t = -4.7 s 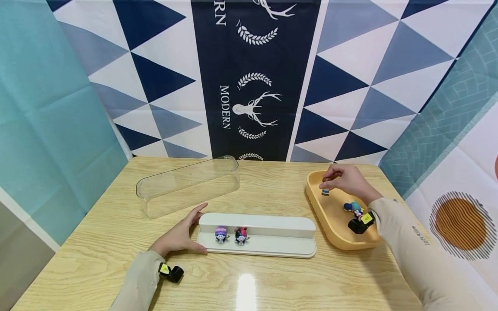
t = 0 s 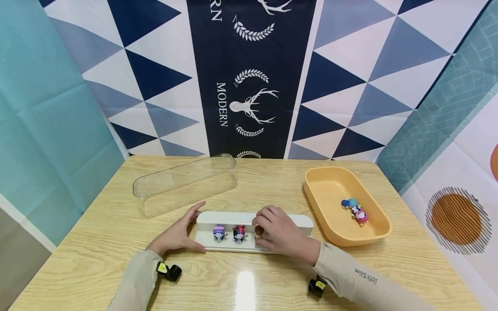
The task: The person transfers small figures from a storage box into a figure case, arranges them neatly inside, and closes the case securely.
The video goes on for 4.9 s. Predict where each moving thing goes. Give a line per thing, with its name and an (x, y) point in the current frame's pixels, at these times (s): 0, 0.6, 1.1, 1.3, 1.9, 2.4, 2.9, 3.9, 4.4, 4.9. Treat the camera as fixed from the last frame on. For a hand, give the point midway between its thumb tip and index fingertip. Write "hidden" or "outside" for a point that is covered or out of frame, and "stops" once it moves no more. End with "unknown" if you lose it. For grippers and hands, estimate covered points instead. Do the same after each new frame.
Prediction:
teal-hatted small figure: (349, 204) (349, 204) (349, 204) (349, 204) (349, 204) (349, 204) (349, 204) (346, 198) (344, 196) (341, 188)
right hand: (262, 235) (269, 230) (285, 217) (292, 211) (316, 195) (329, 190) (343, 193) (352, 202) (351, 202) (344, 196)

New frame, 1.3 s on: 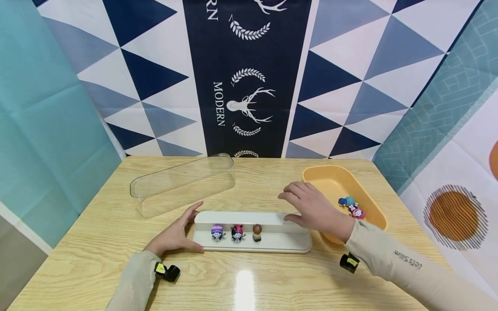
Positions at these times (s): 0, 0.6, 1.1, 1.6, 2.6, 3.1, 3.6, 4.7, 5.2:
teal-hatted small figure: (347, 201) (347, 201) (347, 201) (347, 201) (342, 196) (340, 195) (338, 187) (336, 172) (327, 173)
right hand: (289, 209) (313, 193) (326, 188) (340, 191) (348, 200) (348, 200) (341, 194) (341, 170) (331, 171)

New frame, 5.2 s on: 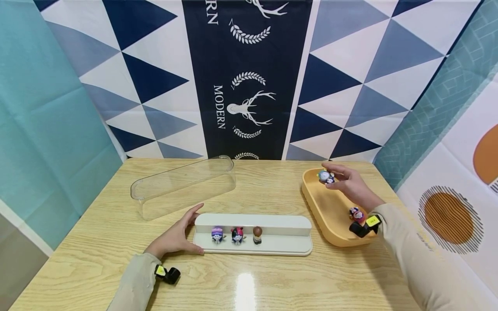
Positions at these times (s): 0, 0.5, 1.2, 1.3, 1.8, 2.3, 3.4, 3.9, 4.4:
teal-hatted small figure: (327, 177) (319, 179) (306, 184) (304, 185) (297, 191) (292, 200) (283, 221) (279, 228) (275, 234)
right hand: (331, 174) (323, 177) (310, 186) (310, 184) (307, 184) (301, 194) (293, 220) (291, 231) (286, 242)

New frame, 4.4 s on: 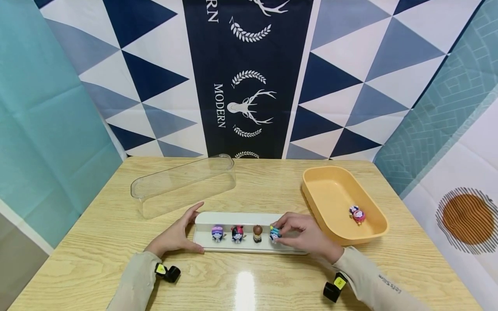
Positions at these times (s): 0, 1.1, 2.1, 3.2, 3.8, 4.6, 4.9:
right hand: (286, 241) (284, 241) (292, 228) (331, 204) (351, 210) (362, 218) (362, 217)

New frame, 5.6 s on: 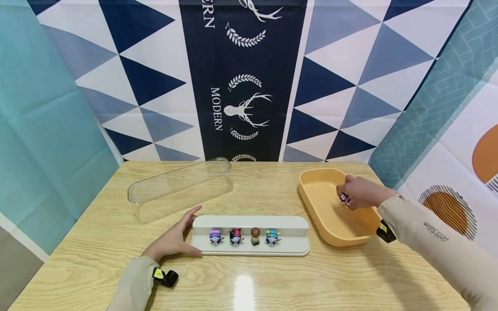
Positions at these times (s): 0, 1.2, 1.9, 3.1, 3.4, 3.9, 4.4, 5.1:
pink-hatted small figure: (345, 200) (335, 192) (332, 182) (318, 190) (314, 191) (312, 196) (309, 206) (303, 221)
right hand: (353, 204) (341, 191) (345, 185) (328, 190) (323, 189) (319, 194) (315, 204) (308, 220)

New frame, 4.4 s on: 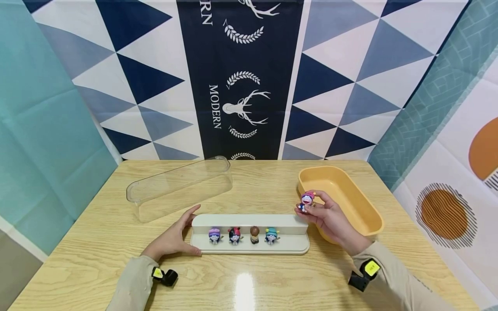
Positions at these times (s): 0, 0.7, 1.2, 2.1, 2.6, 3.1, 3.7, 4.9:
pink-hatted small figure: (307, 201) (301, 217) (300, 222) (294, 236) stops
right hand: (313, 200) (307, 216) (306, 223) (300, 237) (297, 240) (298, 237) (300, 234) (309, 238)

